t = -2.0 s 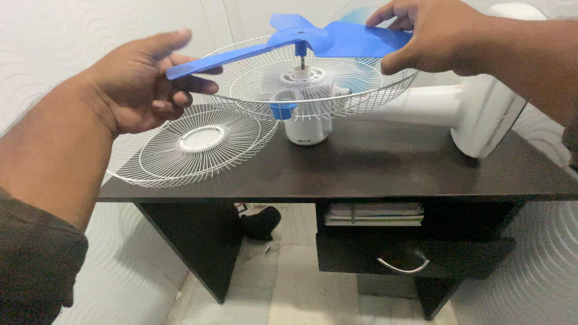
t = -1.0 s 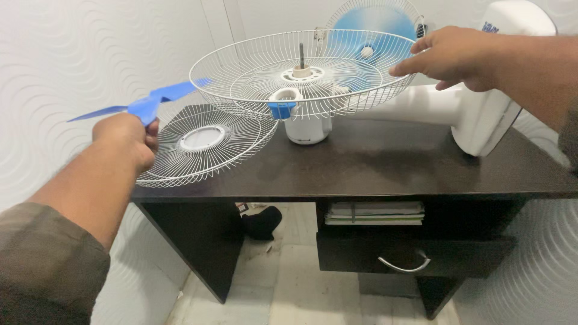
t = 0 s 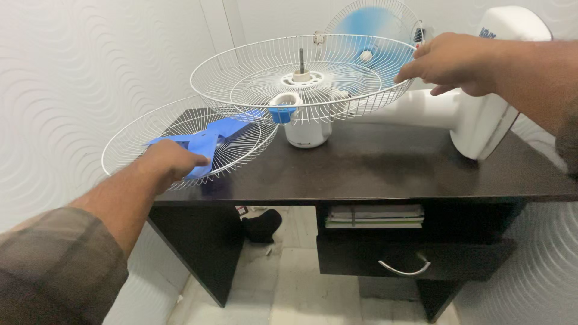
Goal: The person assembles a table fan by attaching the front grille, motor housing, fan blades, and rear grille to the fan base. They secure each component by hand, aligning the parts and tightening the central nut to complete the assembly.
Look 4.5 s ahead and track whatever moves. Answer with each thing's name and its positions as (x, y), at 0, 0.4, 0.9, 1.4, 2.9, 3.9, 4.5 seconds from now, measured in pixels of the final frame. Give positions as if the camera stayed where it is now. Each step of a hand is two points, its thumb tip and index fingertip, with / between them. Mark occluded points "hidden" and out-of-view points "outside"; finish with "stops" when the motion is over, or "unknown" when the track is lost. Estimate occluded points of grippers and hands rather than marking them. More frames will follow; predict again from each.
white wire rear grille with open hub: (303, 80) (303, 80) (303, 80) (301, 76) (215, 36) (198, 126) (194, 128)
blue blade cap: (282, 115) (282, 115) (282, 115) (280, 111) (206, 67) (210, 142) (209, 146)
white plastic lock nut ring: (285, 101) (285, 101) (285, 101) (283, 97) (206, 56) (203, 140) (199, 143)
left hand: (208, 161)/(187, 164) (177, 81)/(203, 110) (221, 82)/(239, 116) (228, 91)/(243, 106) (140, 56)/(176, 68) (169, 135)/(181, 133) (165, 130)/(161, 140)
right hand: (397, 78)/(413, 59) (400, 49)/(422, 58) (406, 57)/(392, 86) (402, 64)/(397, 80) (436, 42)/(418, 74) (444, 60)/(427, 89) (440, 61)/(424, 91)

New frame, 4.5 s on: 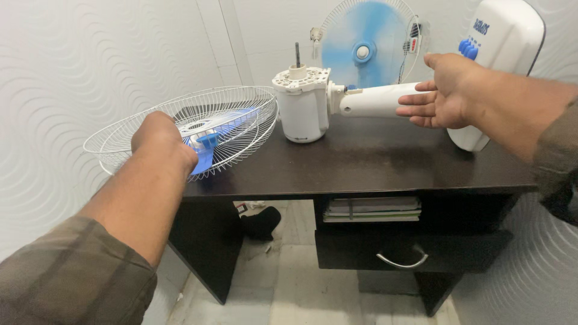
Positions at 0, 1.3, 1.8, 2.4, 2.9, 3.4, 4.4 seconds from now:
white fan body with motor and base: (395, 100) (395, 100) (395, 100) (395, 100) (399, 95) (407, 97) (411, 93)
left hand: (164, 127)/(159, 137) (197, 90)/(134, 69) (258, 111)/(240, 84) (280, 121)/(270, 85) (287, 129)/(279, 92) (289, 132)/(275, 85) (304, 139)/(293, 82)
right hand: (434, 57)/(419, 86) (429, 56)/(414, 87) (420, 58)/(421, 82) (442, 63)/(448, 44) (483, 71)/(543, 25) (489, 65)/(542, 25) (412, 138)/(398, 91)

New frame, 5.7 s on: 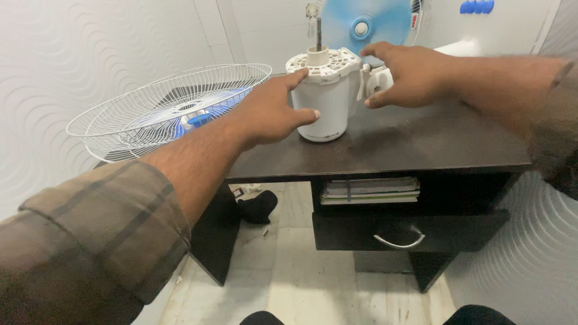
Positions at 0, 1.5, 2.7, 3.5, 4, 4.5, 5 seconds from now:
white fan body with motor and base: (406, 72) (399, 74) (399, 68) (377, 58) (367, 56) (367, 59) (418, 72)
left hand: (313, 118)/(302, 70) (300, 121)/(288, 62) (325, 119)/(292, 73) (332, 107)/(329, 79) (332, 104)/(318, 76) (342, 111)/(322, 83) (342, 104)/(296, 65)
right hand: (371, 106)/(368, 49) (368, 106)/(355, 56) (341, 112)/(360, 63) (350, 82)/(370, 61) (360, 81)/(372, 53) (353, 98)/(378, 49) (350, 91)/(375, 67)

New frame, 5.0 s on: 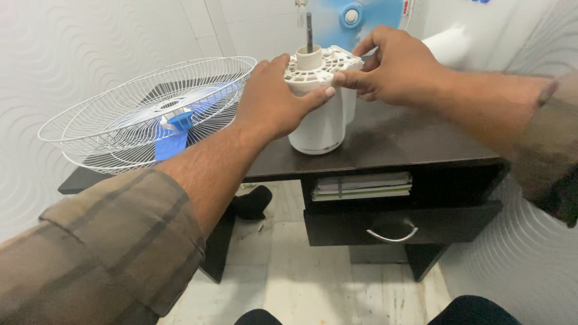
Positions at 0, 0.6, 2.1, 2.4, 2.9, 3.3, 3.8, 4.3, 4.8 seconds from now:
white wire rear grille with open hub: (167, 106) (167, 106) (167, 106) (167, 106) (167, 106) (160, 105) (157, 68) (277, 48) (304, 54)
white fan body with motor and base: (406, 59) (414, 66) (394, 76) (389, 76) (365, 75) stops
blue blade cap: (181, 121) (181, 121) (181, 121) (181, 121) hidden hidden hidden (285, 85) (292, 94)
white plastic lock nut ring: (170, 122) (170, 122) (170, 122) (170, 122) (173, 108) (175, 96) (178, 81) (278, 72) (296, 82)
left hand: (331, 95)/(283, 56) (315, 114)/(327, 79) (305, 117)/(300, 99) (276, 100)/(273, 94) (207, 87)/(183, 83) (206, 122)/(191, 114) (218, 105)/(198, 106) (291, 107)/(272, 105) (298, 112)/(273, 70)
right hand: (339, 81)/(364, 56) (516, 10)/(525, 8) outside/(492, 18) outside/(497, 24) (373, 20)/(394, 5) (373, 104)/(375, 73) (359, 105)/(367, 79) (366, 33)/(348, 68) (374, 77)/(362, 95)

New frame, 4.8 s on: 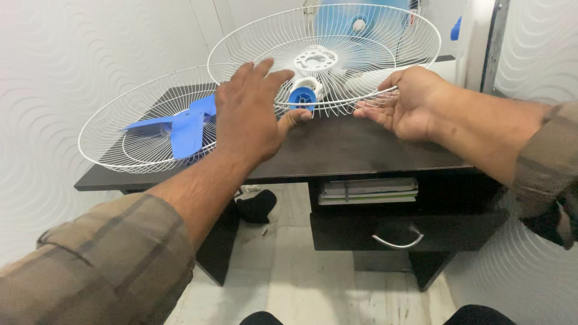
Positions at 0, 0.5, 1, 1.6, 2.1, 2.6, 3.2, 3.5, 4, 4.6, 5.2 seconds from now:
white wire rear grille with open hub: (316, 60) (302, 52) (296, 55) (315, 55) (315, 61) (288, 68) (289, 62) (288, 62) (239, 65) (219, 82) (205, 88)
blue blade cap: (303, 99) (304, 99) (311, 97) (332, 101) (341, 87) (401, 48) (398, 38) (384, 37) (401, 101) (393, 121) (399, 127)
white plastic lock nut ring: (307, 88) (301, 85) (303, 87) (322, 92) (339, 99) (390, 60) (384, 51) (373, 57) (394, 117) (392, 135) (389, 135)
left hand: (307, 118)/(283, 74) (254, 85)/(267, 97) (266, 97)/(280, 107) (287, 96)/(296, 100) (286, 101)/(295, 106) (268, 117)/(278, 123) (270, 113)/(281, 118) (272, 114)/(278, 117) (235, 107)/(242, 113) (210, 92)/(218, 111) (194, 92)/(214, 112)
right hand: (386, 84)/(372, 101) (389, 78)/(374, 88) (365, 61)/(401, 16) (333, 125)/(316, 77) (342, 107)/(339, 79) (386, 64)/(409, 36) (382, 48)/(392, 38) (370, 36)/(369, 46) (387, 107)/(390, 111) (387, 132)/(394, 116) (384, 142)/(398, 119)

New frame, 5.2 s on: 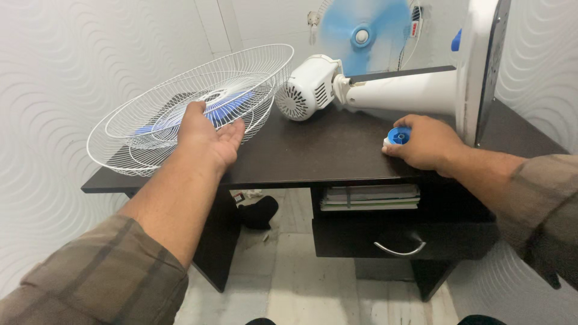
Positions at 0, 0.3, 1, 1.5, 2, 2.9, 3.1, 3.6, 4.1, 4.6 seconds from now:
white wire rear grille with open hub: (210, 97) (203, 102) (186, 113) stops
blue blade cap: (399, 136) (399, 137) (399, 136) (395, 135) (340, 130) (337, 132) (333, 134) (282, 143) (268, 138) hidden
white plastic lock nut ring: (389, 144) (388, 144) (388, 144) (385, 142) (323, 129) (331, 124) (317, 145) (280, 143) (278, 146) (282, 147)
left hand: (199, 101)/(218, 120) (204, 107)/(218, 124) (205, 109)/(215, 129) (257, 107)/(266, 130) (324, 129)/(337, 132) (325, 113)/(345, 118) (320, 121)/(327, 122) (279, 137)/(278, 129) (287, 155)/(276, 131) (294, 148)/(290, 134)
right hand: (384, 151)/(398, 128) (385, 152)/(399, 129) (385, 153)/(399, 130) (383, 151)/(394, 132) (332, 141)/(330, 127) (342, 104)/(338, 125) (343, 111)/(332, 132) (355, 132)/(355, 140) (368, 115)/(372, 118) (427, 88)/(443, 56)

